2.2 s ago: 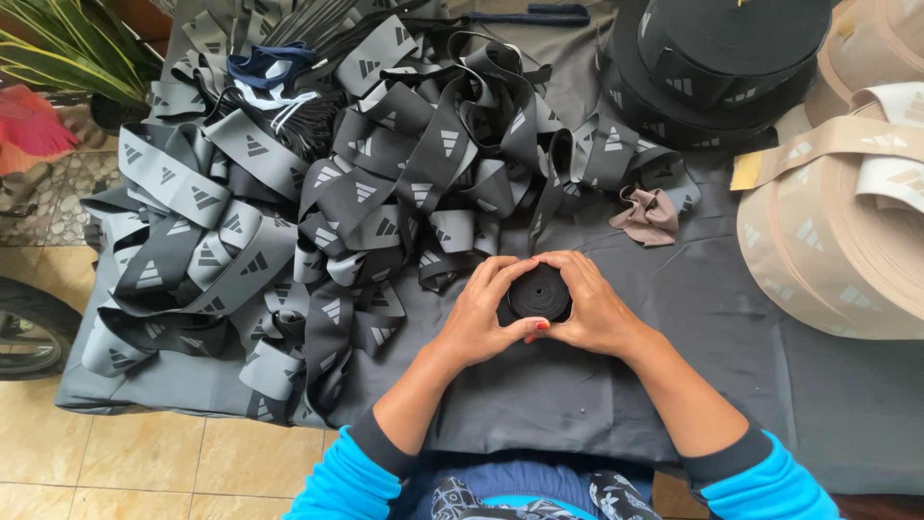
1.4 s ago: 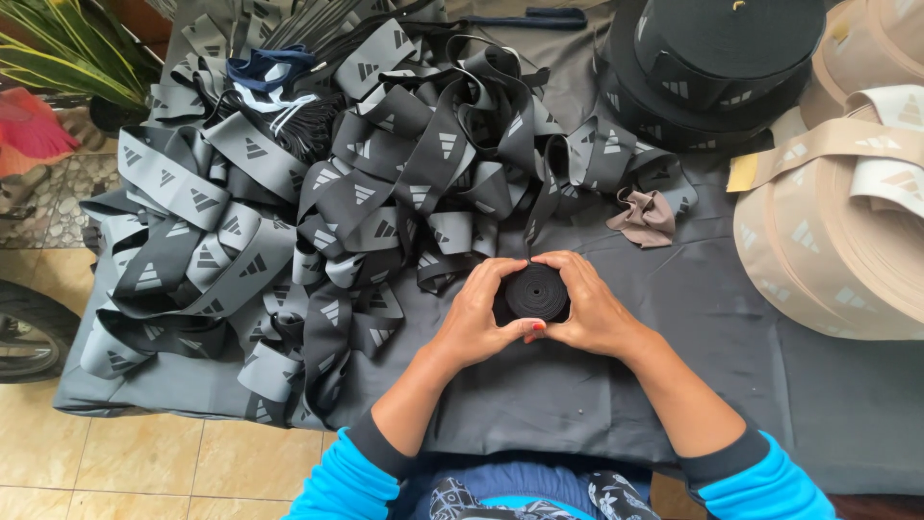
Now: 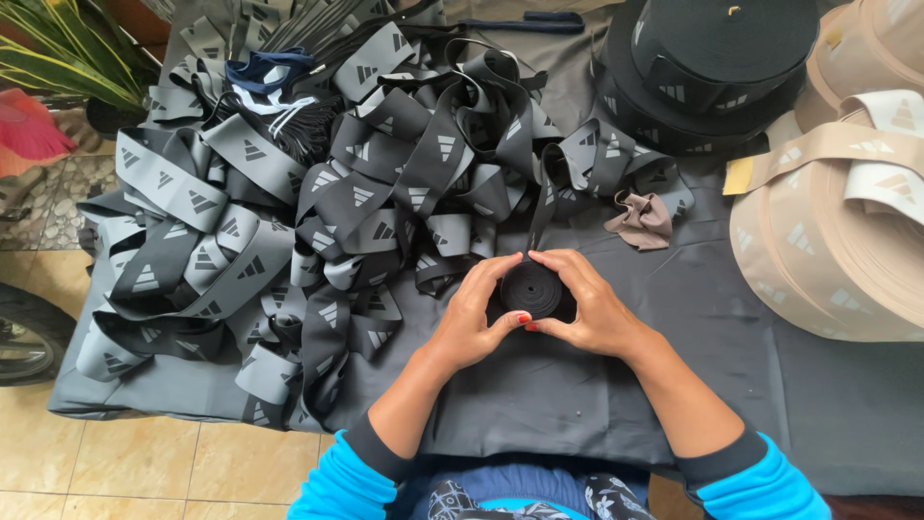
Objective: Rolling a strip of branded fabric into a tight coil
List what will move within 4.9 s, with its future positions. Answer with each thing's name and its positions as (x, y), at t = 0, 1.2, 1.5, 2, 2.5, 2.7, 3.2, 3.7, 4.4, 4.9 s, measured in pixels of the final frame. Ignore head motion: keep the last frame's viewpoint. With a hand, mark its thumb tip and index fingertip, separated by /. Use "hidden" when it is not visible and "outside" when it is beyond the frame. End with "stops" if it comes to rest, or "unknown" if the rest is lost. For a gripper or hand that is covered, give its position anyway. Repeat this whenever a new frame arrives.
left hand: (529, 314)/(520, 259) (524, 300)/(537, 282) stops

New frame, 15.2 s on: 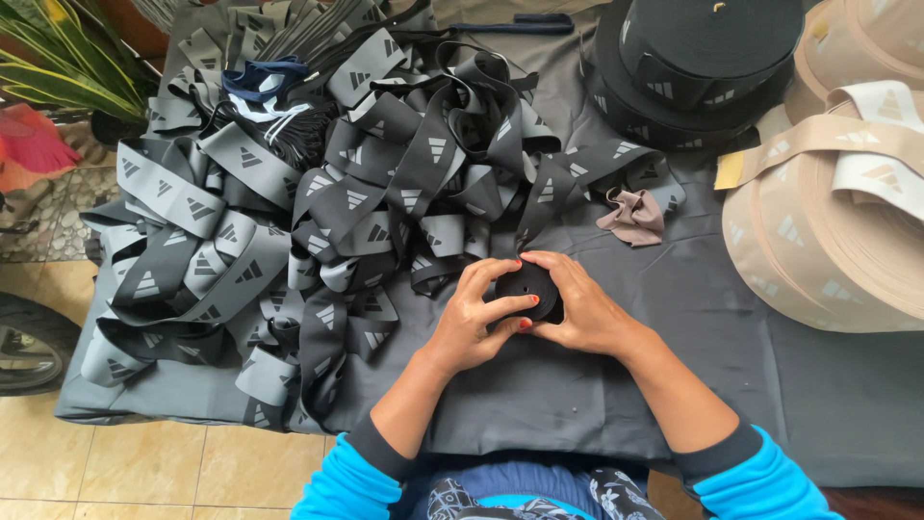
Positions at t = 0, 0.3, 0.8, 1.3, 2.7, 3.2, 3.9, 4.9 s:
left hand: (531, 317)/(538, 298) (534, 320)/(534, 298) (528, 316)/(533, 303) (533, 322)/(525, 300) (533, 322)/(529, 280) (534, 321)/(530, 290) stops

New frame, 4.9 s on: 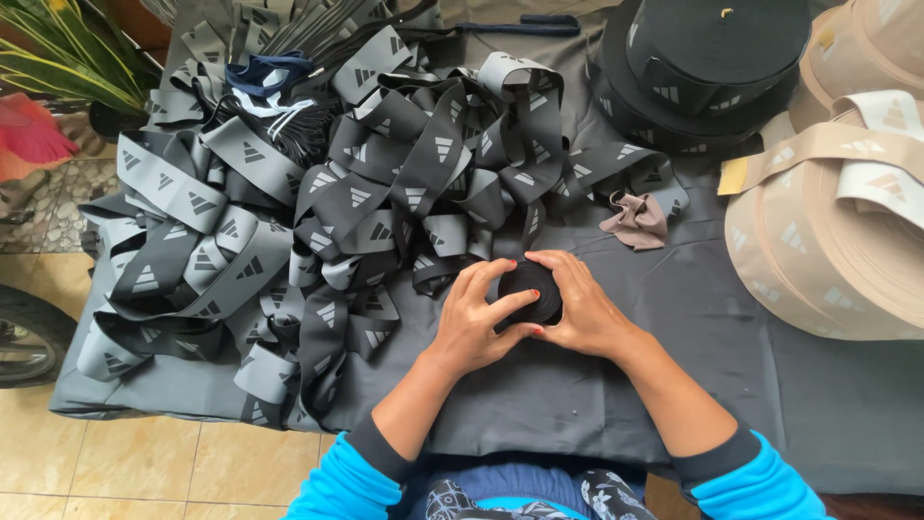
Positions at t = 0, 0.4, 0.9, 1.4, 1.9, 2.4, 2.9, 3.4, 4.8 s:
coil of black logo-printed fabric strip: (528, 293) (530, 291) (545, 281) (540, 282) (519, 298) (530, 331) (516, 299) (520, 298) (530, 287)
left hand: (539, 323)/(534, 293) (535, 320)/(534, 293) (533, 323)/(497, 239) (528, 330)/(524, 269) (530, 326)/(506, 261) (544, 365)/(548, 303) (540, 319)/(511, 262) (531, 334)/(509, 267) (527, 321)/(497, 253)
right hand: (526, 330)/(526, 257) (531, 329)/(527, 257) (540, 316)/(561, 237) (533, 324)/(554, 231) (518, 350)/(540, 241) (601, 245)/(566, 214) (538, 303)/(540, 263) (526, 322)/(532, 277) (520, 322)/(533, 256)

